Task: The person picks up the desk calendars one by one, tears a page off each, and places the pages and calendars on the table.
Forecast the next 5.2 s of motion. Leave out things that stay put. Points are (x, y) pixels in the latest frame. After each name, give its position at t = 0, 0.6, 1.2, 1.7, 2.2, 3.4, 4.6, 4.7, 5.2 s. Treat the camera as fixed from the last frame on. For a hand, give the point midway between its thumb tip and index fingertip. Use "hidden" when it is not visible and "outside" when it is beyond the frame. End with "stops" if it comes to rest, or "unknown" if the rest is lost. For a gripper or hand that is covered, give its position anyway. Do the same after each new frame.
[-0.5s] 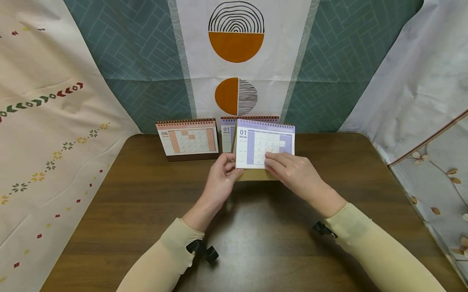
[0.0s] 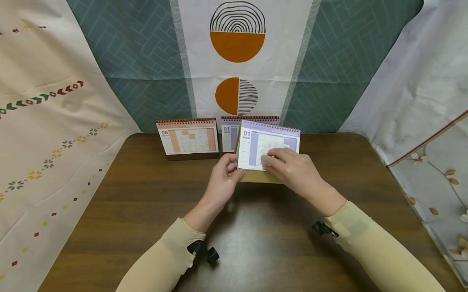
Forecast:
purple desk calendar with tan base: (267, 151) (270, 155) (270, 157) (269, 158) (269, 158) (268, 163) (270, 166) stops
purple January calendar page: (268, 148) (271, 151) (271, 153) (273, 153) (274, 153) (275, 156) (298, 139) (306, 136) (327, 131)
left hand: (241, 165) (242, 166) (243, 167) (243, 167) (244, 167) (242, 170) (241, 174) (240, 176) (238, 178)
right hand: (263, 165) (250, 160) (249, 160) (252, 160) (261, 151) (281, 158) (307, 119) (314, 117) (343, 105)

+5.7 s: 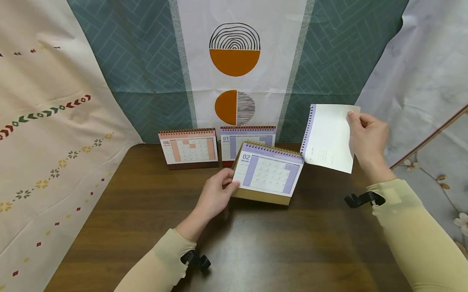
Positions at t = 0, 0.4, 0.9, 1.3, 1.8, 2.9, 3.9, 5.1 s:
purple desk calendar with tan base: (268, 174) (270, 174) (250, 173) (256, 171) (261, 169) (268, 169) (274, 172) (299, 172)
purple January calendar page: (331, 137) (338, 138) (369, 144) (367, 157) (356, 166) (364, 194) (372, 198) (372, 198)
left hand: (236, 182) (239, 183) (222, 183) (227, 181) (232, 179) (240, 180) (244, 180) (264, 177)
right hand: (351, 113) (360, 116) (388, 124) (371, 137) (359, 160) (352, 210) (322, 186) (320, 190)

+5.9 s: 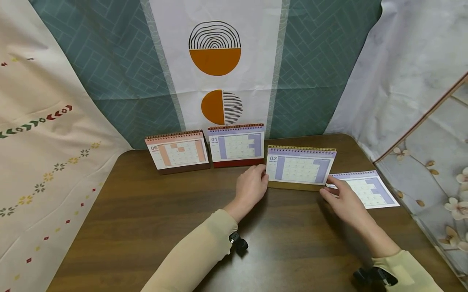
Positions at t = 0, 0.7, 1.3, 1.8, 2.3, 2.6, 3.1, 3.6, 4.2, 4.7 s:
purple desk calendar with tan base: (300, 168) (301, 164) (301, 155) (300, 150) (299, 145) stops
left hand: (265, 173) (269, 175) (270, 170) (271, 174) (274, 173) (276, 171) (277, 170) (279, 171) (277, 170) (269, 168)
right hand: (321, 184) (322, 179) (317, 169) (316, 164) (314, 158) (315, 155) (315, 153) (316, 152) (318, 152) (312, 152)

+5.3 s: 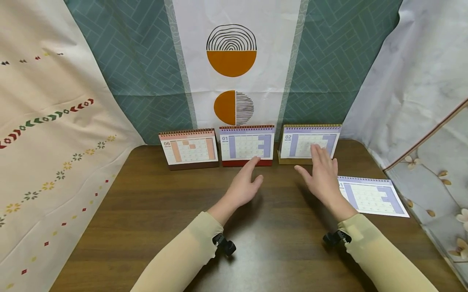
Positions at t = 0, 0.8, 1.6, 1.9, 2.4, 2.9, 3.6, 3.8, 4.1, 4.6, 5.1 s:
purple desk calendar with red base: (246, 146) (246, 146) (246, 146) (246, 146) (246, 146) (246, 146) (248, 146) (248, 147) (248, 148) (248, 152) (249, 155)
left hand: (259, 166) (234, 161) (223, 155) (222, 154) (224, 154) (223, 154) (223, 157) (224, 158) (223, 159) stops
right hand: (303, 156) (285, 157) (269, 157) (267, 158) (265, 158) (267, 157) (268, 157) (268, 158) (269, 158) (270, 160) (272, 161)

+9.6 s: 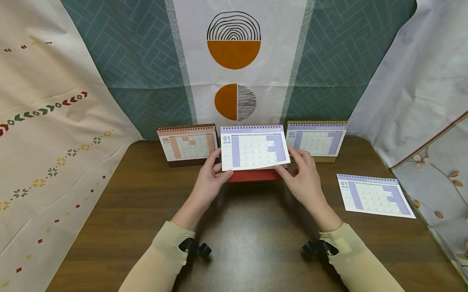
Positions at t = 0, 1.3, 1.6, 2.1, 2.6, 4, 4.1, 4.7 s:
right hand: (280, 157) (280, 156) (280, 156) (280, 157) (278, 158) (267, 159) (266, 159) (246, 160)

